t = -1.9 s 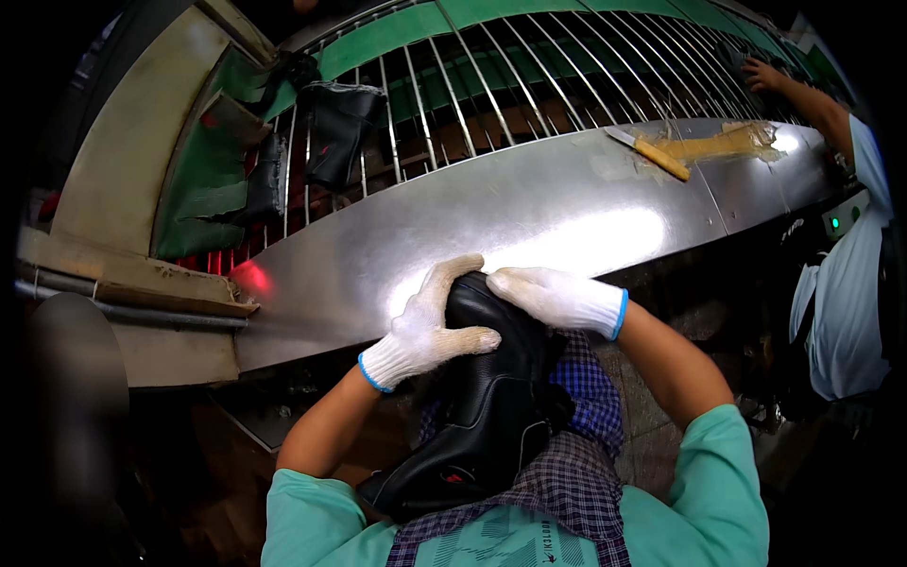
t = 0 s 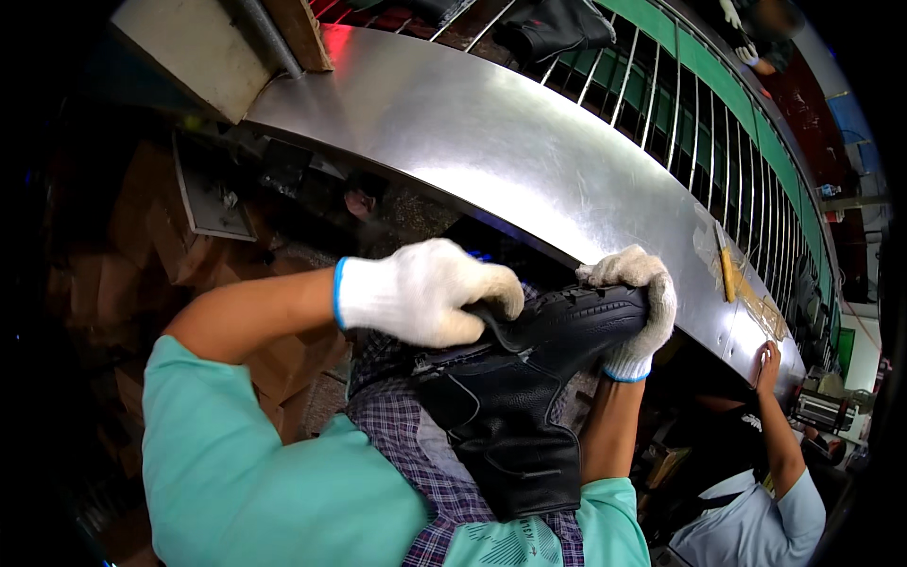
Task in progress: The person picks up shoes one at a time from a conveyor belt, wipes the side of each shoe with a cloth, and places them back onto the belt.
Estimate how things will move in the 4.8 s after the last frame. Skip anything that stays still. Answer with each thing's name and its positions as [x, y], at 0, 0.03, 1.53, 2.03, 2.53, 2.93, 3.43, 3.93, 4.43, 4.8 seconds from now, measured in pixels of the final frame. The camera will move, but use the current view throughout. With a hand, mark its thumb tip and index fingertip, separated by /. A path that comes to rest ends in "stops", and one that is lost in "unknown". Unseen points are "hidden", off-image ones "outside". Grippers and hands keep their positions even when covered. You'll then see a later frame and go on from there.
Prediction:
black leather boot with red logo and sole: [517, 383] [518, 383] [572, 334] [579, 341] [541, 328] [610, 310] [596, 304] [597, 295] [593, 298] [603, 300]
left hand: [460, 326]/[504, 304] [464, 322]/[507, 302] [545, 364]/[542, 289] [545, 353]/[586, 311] [512, 280]/[548, 277] [589, 400]/[622, 343] [567, 435]/[599, 386] [586, 419]/[608, 366] [594, 425]/[607, 354] [601, 417]/[620, 307]
right hand: [664, 276]/[625, 276] [664, 275]/[626, 277] [721, 367]/[693, 379] [672, 375]/[646, 326] [573, 438]/[583, 400] [564, 428]/[620, 385] [577, 437]/[610, 394] [598, 438]/[625, 376] [615, 399]/[615, 355] [600, 435]/[623, 310]

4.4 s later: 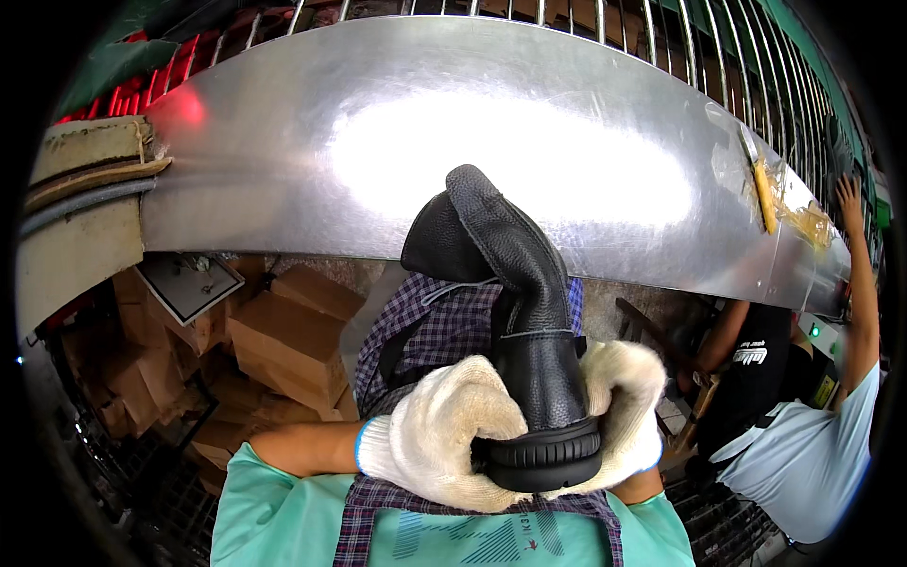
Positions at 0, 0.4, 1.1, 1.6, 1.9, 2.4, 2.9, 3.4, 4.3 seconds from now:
black leather boot with red logo and sole: [524, 312] [531, 326] [618, 445] [784, 294] [776, 254] [718, 144] [688, 119] [542, 30] [532, 15]
left hand: [518, 490]/[524, 424] [528, 481]/[544, 354] [535, 508]/[632, 527] [675, 392]/[747, 242] [705, 359]/[740, 178] [757, 244]/[717, 10] unknown
right hand: [548, 460]/[575, 368] [544, 481]/[572, 321] [751, 381]/[769, 264] [854, 373]/[845, 291] [851, 276]/[845, 248] unknown

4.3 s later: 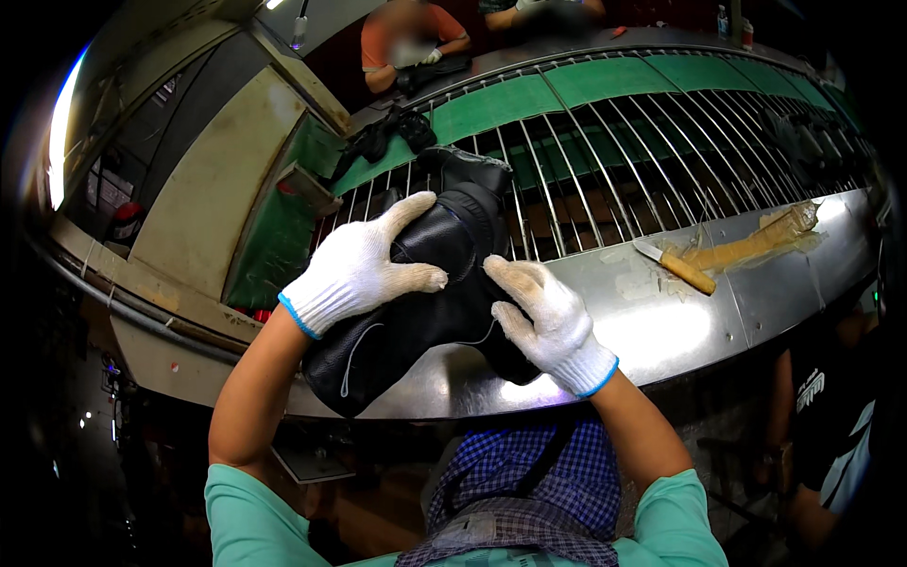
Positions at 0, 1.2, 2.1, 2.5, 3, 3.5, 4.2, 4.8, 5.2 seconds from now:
black leather boot with red logo and sole: [432, 301] [435, 296] [447, 314] [429, 320] [413, 318] [451, 352] [473, 453] [491, 484] [498, 493]
left hand: [434, 285]/[419, 201] [440, 297]/[423, 205] [442, 317]/[422, 219] [419, 313]/[392, 224] [413, 311]/[382, 231] [455, 396]/[433, 295] [497, 509]/[503, 498] [496, 544]/[501, 533] [507, 500]/[512, 443]
right hand: [500, 308]/[490, 261] [486, 284]/[519, 211] [458, 218]/[459, 171] [465, 295]/[481, 242] [476, 318]/[480, 275] [535, 345]/[567, 223] outside/[567, 541] [523, 529]/[591, 453] [562, 511]/[594, 457]

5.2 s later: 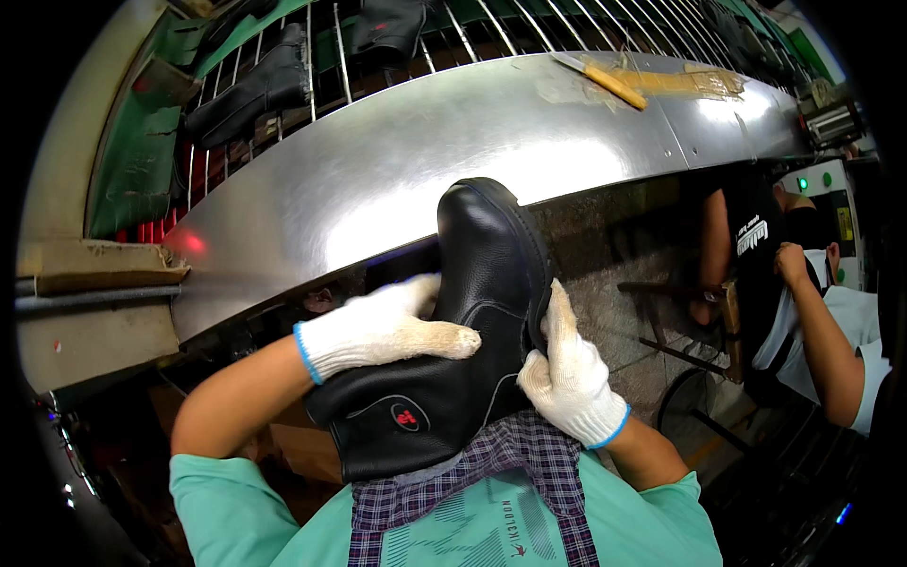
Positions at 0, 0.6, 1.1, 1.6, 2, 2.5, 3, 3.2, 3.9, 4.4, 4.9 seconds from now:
black leather boot with red logo and sole: [456, 347] [468, 339] [464, 338] [457, 341] [451, 336] [448, 339] [453, 334] [452, 333] [465, 22] [500, 7] [500, 7]
left hand: [479, 348]/[453, 280] [488, 336]/[480, 275] [473, 339]/[470, 275] [464, 338]/[462, 278] [454, 327]/[463, 280] [445, 339]/[465, 276] [451, 330]/[476, 280] [427, 313]/[446, 290] [279, 222]/[270, 211] [281, 194]/[277, 188] [280, 187]/[275, 180]
right hand: [536, 354]/[562, 276] [512, 340]/[546, 260] [524, 312]/[520, 261] [513, 364]/[517, 314] [529, 369]/[525, 314] [493, 354]/[525, 272] [492, 204]/[492, 174] [493, 310]/[482, 254] [558, 4]/[508, 17] [463, 41]/[477, 35] [325, 114]/[337, 113]

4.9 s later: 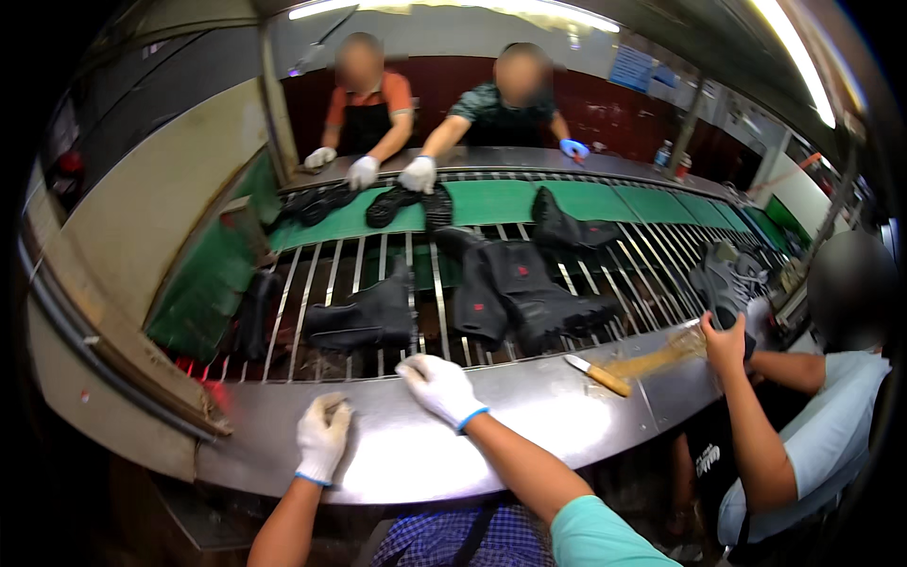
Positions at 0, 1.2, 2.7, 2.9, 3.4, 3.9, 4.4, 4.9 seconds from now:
black rubber sole with grid pattern: [327, 204] [327, 204] [390, 391] [389, 391] [371, 409] [417, 399] [412, 418] [405, 422]
left hand: [342, 408]/[336, 398] [294, 292]/[284, 246] [339, 466]/[323, 447] [292, 444]/[281, 431] [302, 466]/[288, 456] [326, 465]/[321, 457] stops
right hand: [401, 371]/[406, 369] [398, 387]/[399, 387] [408, 355]/[413, 335] [408, 345]/[417, 328] [395, 358]/[404, 340] [428, 355]/[435, 329] [418, 373]/[424, 343] [412, 374]/[419, 344]

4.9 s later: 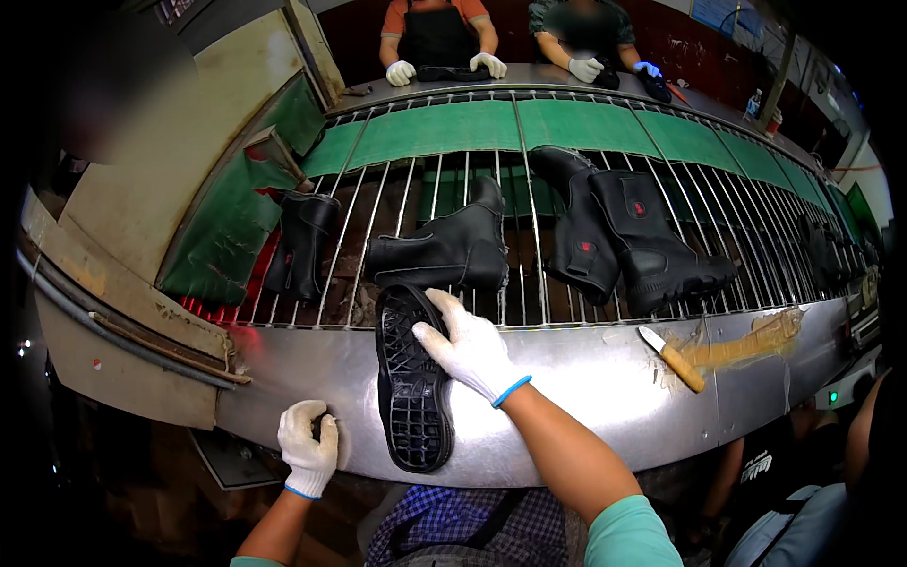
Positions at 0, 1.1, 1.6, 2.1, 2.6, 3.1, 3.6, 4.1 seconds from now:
black rubber sole with grid pattern: [412, 378] [443, 371] [444, 371] [437, 372] [437, 374] [420, 378] [400, 382] [397, 381]
right hand: [419, 328]/[436, 290] [440, 327]/[439, 296] [441, 329]/[447, 295] [439, 328]/[438, 299] [439, 327]/[437, 303] [427, 329]/[426, 306] stops

